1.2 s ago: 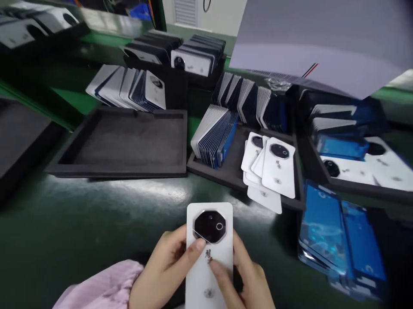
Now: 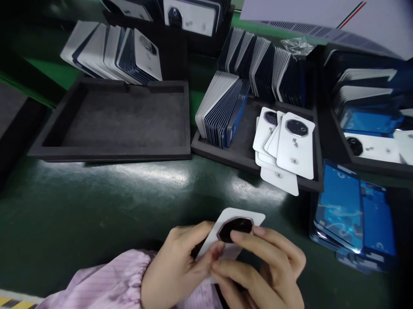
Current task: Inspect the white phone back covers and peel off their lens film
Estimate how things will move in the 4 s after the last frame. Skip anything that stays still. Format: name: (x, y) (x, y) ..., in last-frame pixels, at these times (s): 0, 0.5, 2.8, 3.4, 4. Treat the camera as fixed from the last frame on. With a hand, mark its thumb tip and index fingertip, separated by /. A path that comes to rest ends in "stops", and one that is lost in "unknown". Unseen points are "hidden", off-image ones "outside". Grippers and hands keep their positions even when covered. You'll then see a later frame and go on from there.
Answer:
white phone back cover: (227, 244) (224, 254) (228, 252) (227, 251) (229, 248)
left hand: (221, 244)/(223, 256) (217, 240)/(219, 255) (227, 240)/(241, 239) (224, 237)/(236, 251) (222, 248)/(239, 255)
right hand: (221, 262)/(217, 268) (302, 225)/(331, 228) unknown

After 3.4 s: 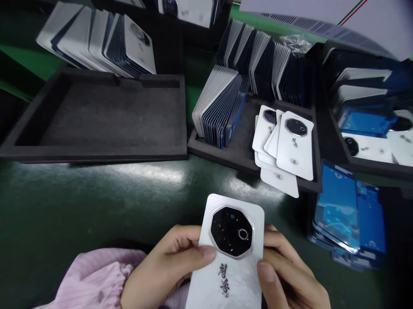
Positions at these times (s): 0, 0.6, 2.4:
white phone back cover: (227, 262) (230, 260) (236, 274)
left hand: (224, 246)/(235, 260) (222, 261)/(240, 267) (225, 295)/(251, 296)
right hand: (253, 255)/(236, 258) (255, 247)/(240, 259) unknown

